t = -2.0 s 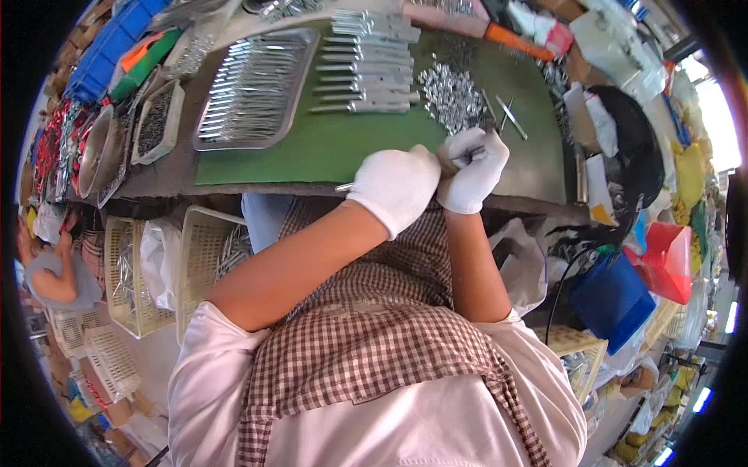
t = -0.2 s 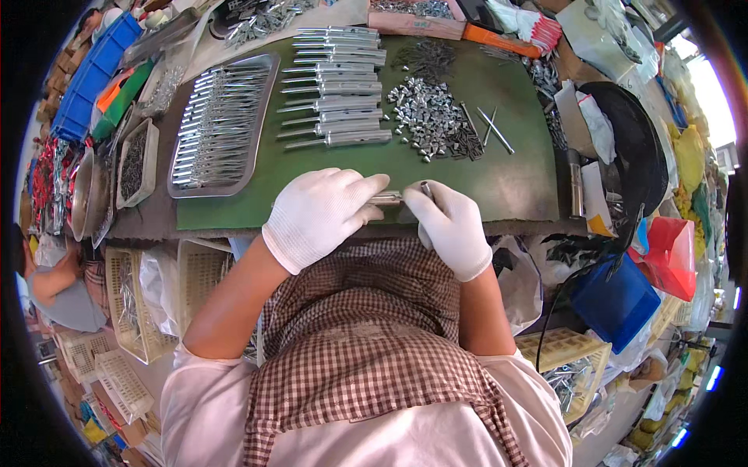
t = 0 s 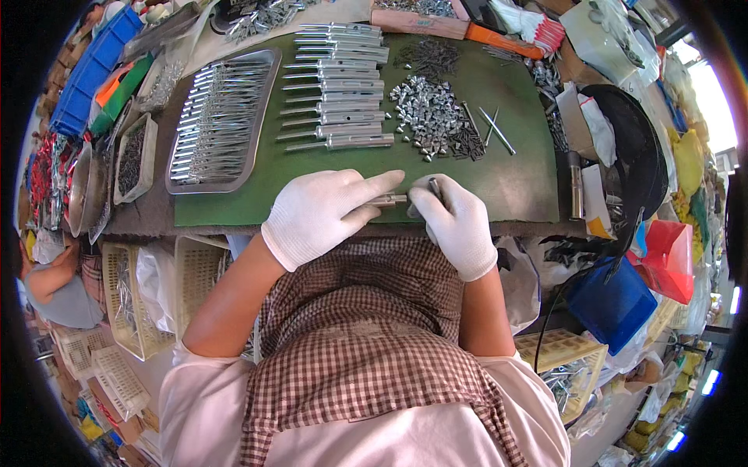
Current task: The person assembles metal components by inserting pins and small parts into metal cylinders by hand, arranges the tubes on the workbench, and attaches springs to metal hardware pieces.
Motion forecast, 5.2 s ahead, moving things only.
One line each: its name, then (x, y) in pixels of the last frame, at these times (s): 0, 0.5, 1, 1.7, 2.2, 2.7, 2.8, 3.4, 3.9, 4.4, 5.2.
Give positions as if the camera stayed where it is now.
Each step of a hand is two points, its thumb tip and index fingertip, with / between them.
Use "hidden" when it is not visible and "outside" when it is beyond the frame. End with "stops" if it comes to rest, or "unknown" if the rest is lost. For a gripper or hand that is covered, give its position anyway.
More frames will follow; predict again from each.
short metal rod tool: (436, 189) (447, 190) (470, 177) (433, 196) (434, 167) (438, 207) (433, 208) (451, 175) (454, 179) (456, 183) (473, 171)
silver metal cylinder with rod: (351, 202) (360, 200) (357, 206) stops
left hand: (371, 213)/(395, 176) (374, 207)/(392, 185) (379, 210)/(391, 195) (392, 213)/(397, 198) (393, 211)/(400, 197) (392, 213)/(398, 197) (391, 213)/(398, 197) (390, 214)/(401, 194) (388, 216)/(397, 200) (388, 215)/(402, 195) (391, 212)/(402, 192)
right hand: (410, 198)/(415, 201) (424, 199)/(427, 185) (450, 179)/(451, 169) (421, 203)/(423, 189) (435, 169)/(430, 158) (429, 206)/(427, 187) (425, 208)/(423, 190) (454, 172)/(439, 163) (469, 153)/(429, 183) (440, 173)/(436, 177) (493, 147)/(460, 165)

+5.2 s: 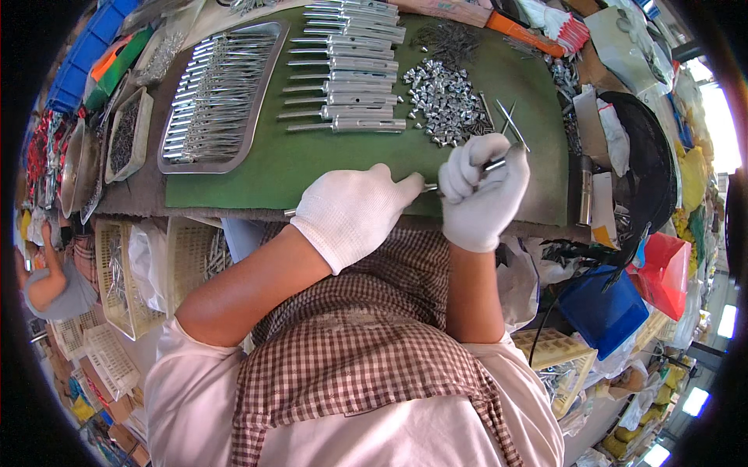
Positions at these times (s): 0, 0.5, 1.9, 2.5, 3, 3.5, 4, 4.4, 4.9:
short metal rod tool: (489, 167) (462, 181) (449, 178) (452, 185) (494, 157) (427, 188) (464, 152) (454, 192) (436, 186)
silver metal cylinder with rod: (349, 124) (349, 124) (347, 172) (355, 192) stops
left hand: (396, 203)/(409, 182) (397, 202)/(397, 190) (380, 189)/(382, 164) (376, 201)/(400, 180) (384, 200)/(393, 187) stops
right hand: (511, 144)/(475, 160) (476, 151)/(443, 191) (437, 174)/(418, 165) (429, 183)/(426, 193) (479, 156)/(484, 148) (415, 192)/(421, 180) (457, 151)/(462, 144) (439, 189)/(440, 175) (422, 191)/(423, 177)

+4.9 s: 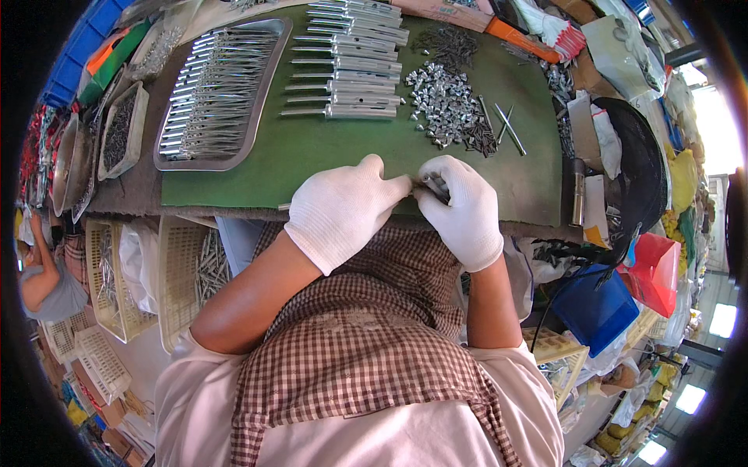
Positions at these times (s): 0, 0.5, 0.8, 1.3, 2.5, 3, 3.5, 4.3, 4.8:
short metal rod tool: (437, 187) (462, 161) (470, 168) (472, 170) (441, 181) (447, 191) (465, 189) (436, 190) (465, 149)
silver metal cylinder with rod: (353, 196) (355, 198) (352, 198) (365, 183) hidden hidden hidden hidden hidden
silver metal cylinder with rod: (341, 111) (341, 111) (341, 111) (341, 111) (343, 172) (350, 195) (356, 193) (359, 204) (361, 200)
left hand: (389, 202)/(400, 186) (385, 202)/(404, 182) (384, 206)/(404, 184) (397, 194)/(390, 186) (374, 188)/(382, 163) (375, 207)/(398, 181) (378, 200)/(398, 182) (390, 205)/(398, 190) (389, 204)/(397, 191)
right hand: (422, 192)/(424, 177) (457, 163)/(445, 152) (498, 145)/(456, 174) (501, 151)/(462, 181) (431, 179)/(415, 173) (422, 194)/(421, 187) (438, 187)/(441, 173) (421, 195)/(426, 181) (453, 150)/(461, 141)

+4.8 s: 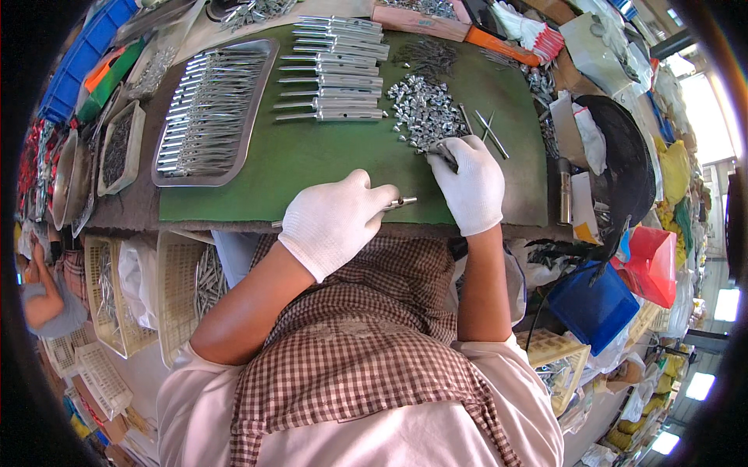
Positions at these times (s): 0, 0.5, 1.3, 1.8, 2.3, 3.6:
short metal rod tool: (448, 156) (442, 177) (417, 201) (457, 173) (451, 198) (439, 180)
silver metal cylinder with rod: (333, 114) (333, 114) (333, 114) (333, 114) (333, 114) (324, 162)
left hand: (376, 213)/(383, 200) (377, 214)/(385, 200) (377, 218)/(384, 204) (374, 220)/(391, 198) (389, 210)/(384, 205) (352, 170)/(351, 152)
right hand: (436, 158)/(443, 150) (439, 180)/(440, 170) (409, 209)/(408, 193) (482, 151)/(447, 182) (471, 168)/(432, 207) (429, 176)/(409, 176)

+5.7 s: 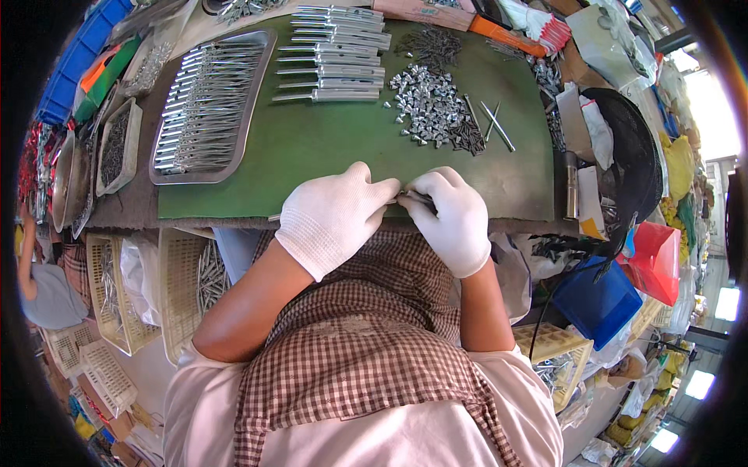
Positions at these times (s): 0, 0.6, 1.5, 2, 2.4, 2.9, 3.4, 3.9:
short metal rod tool: (421, 200) (453, 151) (419, 194) (462, 167) (455, 191) (472, 179) (448, 176) (439, 164)
silver metal cylinder with rod: (341, 205) (348, 205) (342, 205) (342, 208) (351, 204) (194, 286) hidden hidden
silver metal cylinder with rod: (330, 95) (330, 95) (330, 95) (330, 95) (330, 95) (330, 95) (324, 99) (348, 180)
left hand: (379, 208)/(386, 193) (378, 205)/(384, 192) (375, 206)/(392, 189) (372, 209)/(392, 187) (388, 201)/(387, 194) (212, 272)/(205, 254) (346, 109)/(341, 94) (376, 200)/(377, 172)
right hand: (405, 200)/(415, 193) (441, 153)/(444, 144) (414, 198)/(424, 186) (486, 144)/(452, 178) (472, 160)/(439, 200) (486, 156)/(463, 183) (453, 150)/(433, 130) (424, 163)/(404, 156)

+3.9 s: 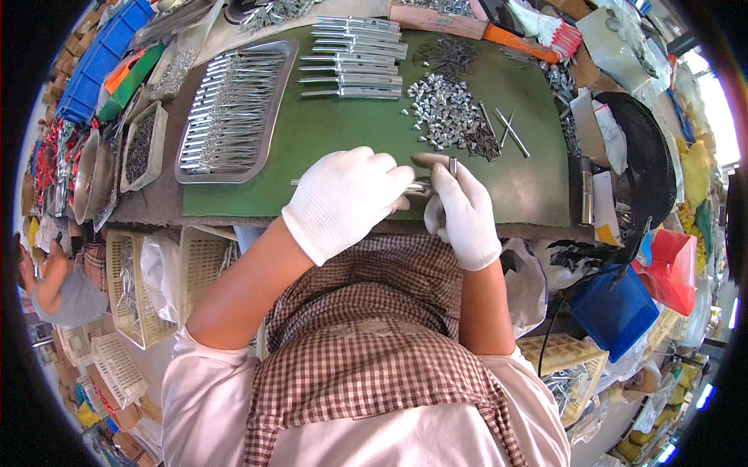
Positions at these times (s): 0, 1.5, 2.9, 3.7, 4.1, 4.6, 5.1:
short metal rod tool: (452, 170) (460, 161) (454, 203) (444, 203) (482, 178) (466, 201) (506, 185)
silver metal cylinder with rod: (365, 186) (368, 209) (364, 208) (361, 210) (363, 212) (359, 207) (313, 235)
left hand: (392, 206)/(393, 179) (397, 213)/(408, 196) (398, 213)/(407, 196) (393, 213)/(413, 193) (395, 214)/(412, 193) (399, 214)/(404, 201) (340, 236)/(333, 220)
right hand: (438, 170)/(419, 163) (449, 158)/(446, 146) (437, 201)/(439, 191) (432, 203)/(440, 188) (506, 156)/(473, 189) (489, 172)/(444, 210) (527, 167)/(495, 193)

